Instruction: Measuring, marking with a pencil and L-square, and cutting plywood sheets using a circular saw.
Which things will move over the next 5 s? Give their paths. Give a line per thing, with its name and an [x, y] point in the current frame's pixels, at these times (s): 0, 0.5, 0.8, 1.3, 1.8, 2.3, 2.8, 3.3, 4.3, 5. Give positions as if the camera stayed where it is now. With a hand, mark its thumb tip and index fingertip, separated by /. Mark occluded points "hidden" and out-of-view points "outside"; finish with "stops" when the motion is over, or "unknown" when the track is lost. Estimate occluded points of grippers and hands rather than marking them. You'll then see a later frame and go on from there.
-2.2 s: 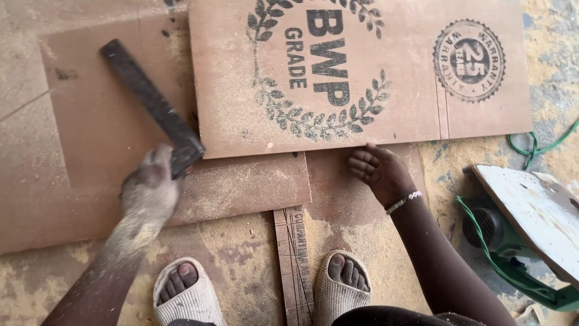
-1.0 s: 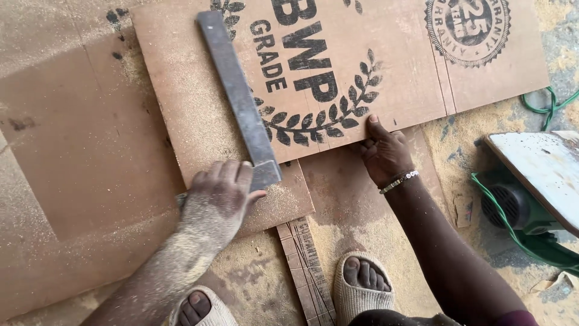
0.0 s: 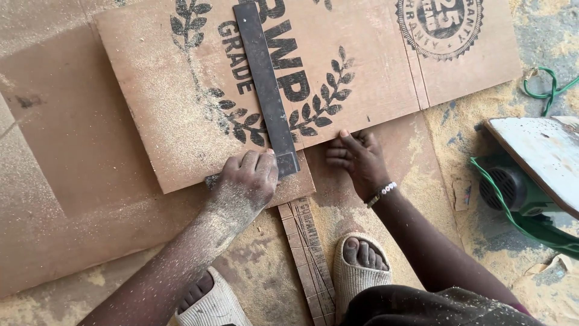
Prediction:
black metal L-square: [270, 101] [270, 100] [274, 92] [260, 109] [275, 102] [275, 103] [276, 104] [273, 100] [280, 104] [288, 107]
plywood sheet printed BWP GRADE: [312, 59] [329, 62] [319, 58] [334, 72] stops
left hand: [264, 177]/[266, 162] [256, 182]/[268, 151] [258, 176]/[271, 149] [271, 187]/[275, 174] [261, 201]/[266, 131] [261, 197]/[279, 138] [257, 198]/[279, 139] [256, 198]/[279, 135] [257, 185]/[286, 132] [267, 208]/[297, 133]
right hand: [345, 131]/[346, 135] [354, 123]/[355, 124] [356, 114]/[352, 116] [332, 149]/[322, 159] [312, 155]/[309, 171] [308, 153]/[309, 169] [309, 159]/[306, 168] [308, 158]/[307, 169] [330, 156]/[320, 158] [326, 161]/[324, 170]

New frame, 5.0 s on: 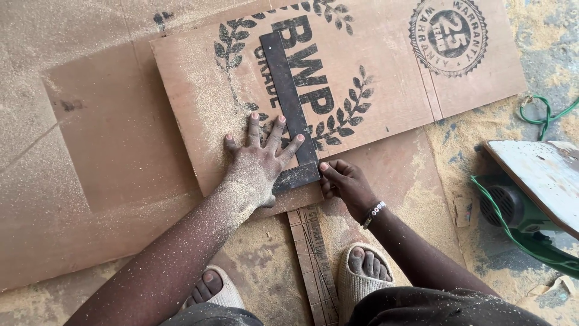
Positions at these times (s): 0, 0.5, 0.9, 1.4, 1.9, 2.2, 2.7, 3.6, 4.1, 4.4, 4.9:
black metal L-square: [292, 114] [298, 112] [295, 110] [291, 108] [286, 117] [285, 116] [289, 120] [298, 126] [300, 131] [303, 132] [311, 136]
green circular saw with base plate: [536, 201] [536, 201] [536, 201] [536, 201] [548, 199] [508, 195] [326, 186] [310, 193] [295, 207] [293, 210] [307, 210]
left hand: [270, 207]/[300, 138] [273, 199]/[303, 134] [273, 201]/[303, 133] [273, 201]/[299, 133] [267, 206]/[293, 138] [270, 209]/[293, 138] [279, 214]/[293, 136] [288, 219]/[299, 136] [289, 217]/[303, 137] [289, 209]/[305, 138] [286, 204]/[307, 133]
right hand: [325, 166]/[323, 174] [376, 203]/[373, 206] [349, 181]/[336, 182] [559, 268]/[529, 261] [577, 239]/[569, 227] outside [487, 216]/[478, 175] [446, 153]/[416, 178] [459, 159]/[428, 182] [460, 165]/[429, 187] [463, 168]/[430, 191]

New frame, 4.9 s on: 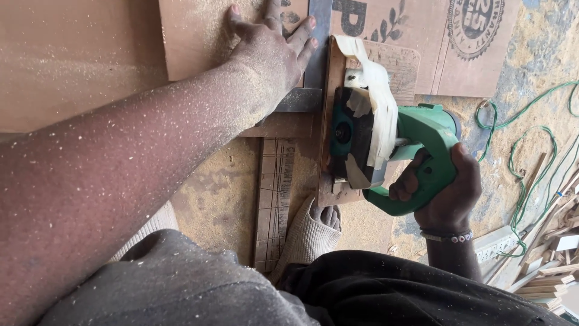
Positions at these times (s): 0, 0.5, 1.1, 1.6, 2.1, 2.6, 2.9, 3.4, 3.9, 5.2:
black metal L-square: [318, 38] [319, 39] [320, 40] [324, 40] [324, 38] [324, 39] [324, 38] [328, 36] [327, 31] [338, 28]
green circular saw with base plate: [385, 131] [379, 123] [380, 123] [384, 126] [384, 120] [386, 109] [388, 101] [393, 86] [395, 66] [415, 41]
left hand: [246, 113]/[312, 33] [257, 108]/[313, 36] [256, 106]/[315, 36] [258, 99]/[317, 36] [265, 92]/[319, 33] [267, 86]/[320, 38] [270, 88]/[321, 38] [270, 90]/[321, 41] [270, 94]/[319, 45] [275, 94]/[314, 51]
right hand: [465, 146]/[416, 156] [474, 138]/[421, 151] [477, 135]/[425, 148] [480, 135]/[425, 150] [481, 132]/[428, 146] [484, 119]/[429, 137] [488, 110]/[433, 127] [496, 91]/[439, 113] [503, 72]/[447, 98] [534, 33]/[469, 64]

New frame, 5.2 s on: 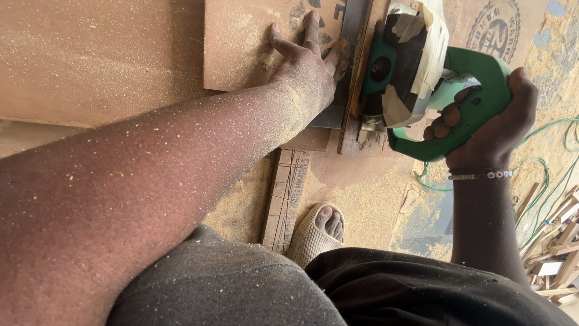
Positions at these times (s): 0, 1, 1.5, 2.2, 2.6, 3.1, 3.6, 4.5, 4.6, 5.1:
black metal L-square: [348, 52] [348, 57] [350, 53] [356, 52] [357, 49] [362, 34] [350, 14] outside outside [341, 22]
green circular saw with base plate: [425, 71] [427, 64] [433, 54] [441, 51] [465, 68] [484, 140] [432, 135] [381, 123] [376, 124] [413, 138]
left hand: [283, 106]/[323, 70] [284, 111]/[333, 70] [278, 106]/[328, 68] [280, 96]/[326, 70] [280, 100]/[335, 74] [276, 126]/[344, 61] [261, 102]/[332, 49] [237, 98]/[313, 32] [235, 98]/[312, 31] [251, 105]/[306, 17]
right hand: [521, 75]/[466, 96] [520, 65]/[466, 86] [526, 56]/[474, 79] [534, 51]/[479, 75] outside/[526, 53] outside/[545, 141] [527, 146]/[467, 152] [462, 133]/[409, 142] [454, 136]/[403, 144] [496, 154]/[448, 153]

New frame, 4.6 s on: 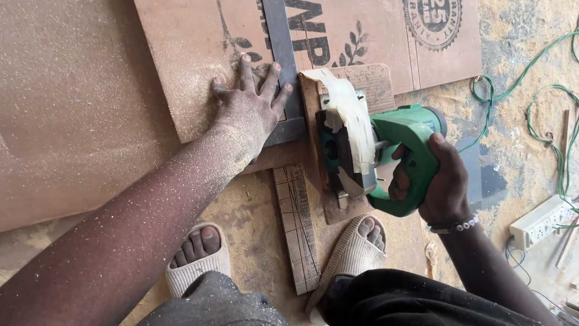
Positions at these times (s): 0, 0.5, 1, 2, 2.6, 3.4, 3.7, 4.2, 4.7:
black metal L-square: [286, 63] [302, 77] [302, 77] [291, 80] [292, 85] [292, 105] [295, 107] stops
green circular saw with base plate: [365, 145] [408, 144] [494, 175] [397, 149] [373, 144] [368, 146] stops
left hand: [241, 161]/[287, 85] [256, 161]/[278, 77] [256, 111]/[201, 50] [257, 156]/[294, 102] [253, 150]/[289, 102] [258, 158]/[294, 104] [255, 154]/[295, 101] [263, 157]/[296, 103] [263, 159]/[298, 105]
right hand: [440, 135]/[398, 154] [492, 138]/[447, 148] [563, 195]/[542, 193] [485, 135]/[435, 150] [449, 140]/[406, 153] [443, 142]/[402, 160] [444, 148]/[407, 165] [447, 147]/[408, 166] [445, 151]/[406, 171]

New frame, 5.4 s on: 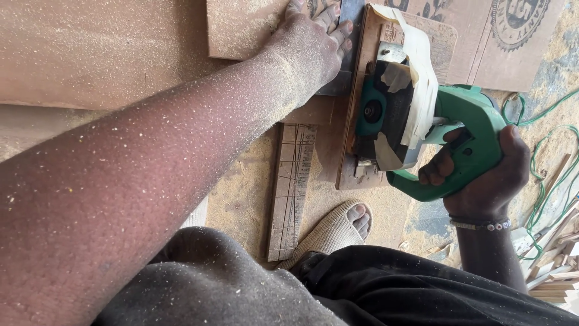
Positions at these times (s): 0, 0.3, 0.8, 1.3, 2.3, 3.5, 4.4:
black metal L-square: [347, 38] [348, 39] [347, 38] [348, 36] [358, 16] [367, 3] outside
green circular saw with base plate: [417, 109] [419, 106] [413, 114] [416, 103] [435, 70] [462, 25] outside
left hand: [288, 93]/[343, 41] [286, 96]/[342, 46] [283, 96]/[345, 40] [286, 90]/[345, 42] [294, 87]/[337, 50] [300, 74]/[320, 55] [300, 72]/[327, 52]
right hand: [514, 134]/[452, 146] [517, 129]/[453, 143] [507, 141]/[449, 156] [514, 129]/[453, 146] [551, 90]/[479, 110] outside/[512, 60] outside/[544, 29]

